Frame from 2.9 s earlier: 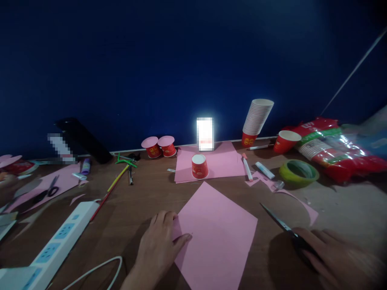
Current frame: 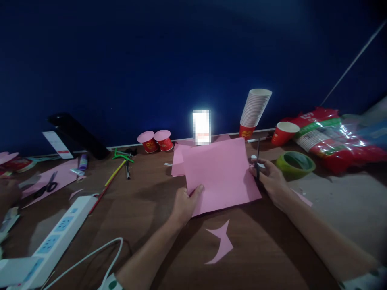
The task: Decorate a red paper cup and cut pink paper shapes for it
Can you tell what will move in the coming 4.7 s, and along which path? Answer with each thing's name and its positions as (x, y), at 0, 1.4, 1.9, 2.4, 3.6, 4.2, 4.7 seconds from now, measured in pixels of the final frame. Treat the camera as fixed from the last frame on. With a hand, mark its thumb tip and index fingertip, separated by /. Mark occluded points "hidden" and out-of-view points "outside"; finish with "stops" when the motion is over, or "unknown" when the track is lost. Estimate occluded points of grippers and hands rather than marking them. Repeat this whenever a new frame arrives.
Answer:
black-handled scissors: (258, 164) hidden (264, 171) (277, 225) (237, 216) stops
pink paper sheet: (220, 175) (217, 175) (217, 177) (211, 171) stops
left hand: (202, 186)/(202, 189) (198, 186)/(200, 185) (197, 184)/(199, 185) (193, 181)/(194, 179) stops

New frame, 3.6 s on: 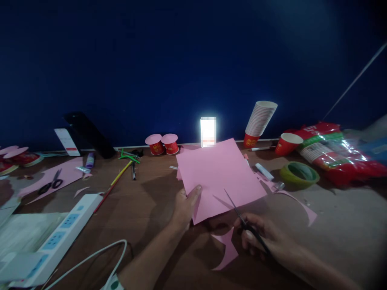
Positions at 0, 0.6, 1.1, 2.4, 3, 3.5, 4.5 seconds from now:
pink paper sheet: (219, 178) (216, 179) (218, 180) (220, 182) (219, 182) (218, 183) (222, 185)
left hand: (201, 186)/(202, 186) (201, 185)/(201, 185) (202, 186)/(202, 185) (204, 188)/(205, 188) (203, 188)/(205, 190) (204, 188)/(205, 190) (207, 192)/(209, 194)
right hand: (240, 232)/(236, 230) (239, 230)/(236, 230) (238, 229)/(236, 228) (235, 224)/(232, 225) (234, 223)/(236, 227) (235, 223)/(235, 227) (233, 223)/(229, 216)

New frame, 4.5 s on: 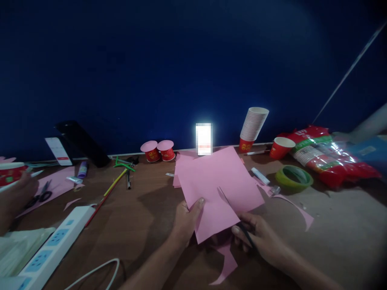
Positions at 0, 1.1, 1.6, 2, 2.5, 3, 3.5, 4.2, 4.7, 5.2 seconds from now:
black-handled scissors: (241, 226) (244, 228) (237, 210) (235, 207) (237, 206) (237, 206) (240, 206) (242, 204) (245, 207) (249, 189)
pink paper sheet: (218, 192) (221, 192) (220, 197) (220, 197) (223, 199) (225, 202) (227, 206) (233, 212) (260, 179) (249, 179)
long pink paper half: hidden hidden hidden hidden hidden hidden hidden hidden (221, 218) (214, 209)
left hand: (204, 199)/(206, 201) (206, 201)/(208, 203) (211, 203)/(212, 208) (211, 204)/(212, 209) (216, 208)/(217, 212) (217, 210)/(218, 215) (219, 215)/(222, 222) (223, 221)/(226, 227) (219, 216)/(221, 220) (209, 207)/(208, 204)
right hand: (231, 231)/(227, 224) (232, 231)/(229, 227) (235, 229)/(226, 217) (236, 228)/(225, 215) (233, 225)/(227, 212) (234, 223)/(227, 211) (237, 219)/(229, 210) (239, 215)/(230, 204) (236, 205)/(232, 204) unknown

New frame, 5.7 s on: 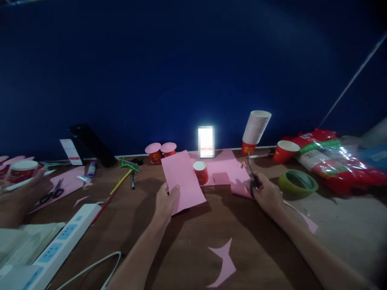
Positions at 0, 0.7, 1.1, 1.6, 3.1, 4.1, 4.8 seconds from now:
black-handled scissors: (253, 179) (278, 179) (349, 170) (329, 165) (247, 203) (243, 201) (230, 216)
pink paper sheet: (241, 182) (260, 179) (293, 161) (276, 170) (244, 239) (197, 170) (210, 180)
long pink paper half: (183, 182) (209, 194) (238, 212) (258, 199) (255, 195) stops
left hand: (179, 186)/(177, 183) (197, 196)/(186, 178) (226, 204)/(225, 191) (253, 193)/(239, 175) (211, 204)/(216, 208) (184, 182)/(184, 185) (194, 191)/(198, 193)
right hand: (249, 181)/(249, 173) (271, 174)/(279, 163) (312, 163)/(345, 152) (293, 166)/(319, 153) (245, 217)/(237, 203) (241, 207)/(233, 196) (227, 226)/(220, 218)

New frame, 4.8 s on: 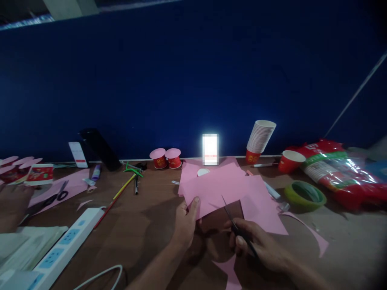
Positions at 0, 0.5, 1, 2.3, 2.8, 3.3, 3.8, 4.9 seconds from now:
pink paper sheet: (215, 188) (217, 190) (219, 194) (217, 192) (218, 192) (223, 198) stops
left hand: (199, 200)/(202, 201) (201, 200)/(203, 204) (202, 201)/(205, 205) (202, 201)/(203, 212) (203, 201)/(202, 215) (207, 204)/(206, 217) (207, 205)/(209, 214) (208, 205)/(209, 214)
right hand: (233, 238)/(226, 230) (234, 235)/(226, 227) (234, 234)/(225, 227) (231, 231)/(227, 225) (232, 230)/(227, 226) (233, 229)/(235, 234) (232, 228)/(234, 233) (231, 227)/(235, 231)

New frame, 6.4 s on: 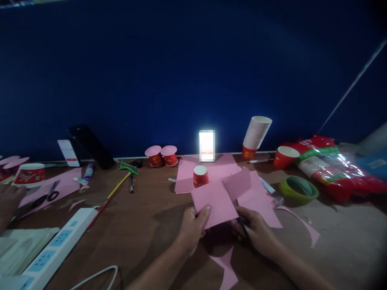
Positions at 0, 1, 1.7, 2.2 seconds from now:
black-handled scissors: (239, 218) (253, 200) (246, 202) (276, 191)
pink paper sheet: (215, 204) (217, 210) (223, 221) (223, 222)
left hand: (210, 205)/(211, 210) (211, 208)/(210, 206) (215, 215)/(218, 224) (216, 218)/(220, 222)
right hand: (230, 224)/(229, 221) (245, 198)/(242, 195) (244, 206)/(243, 191) (266, 195)/(267, 188)

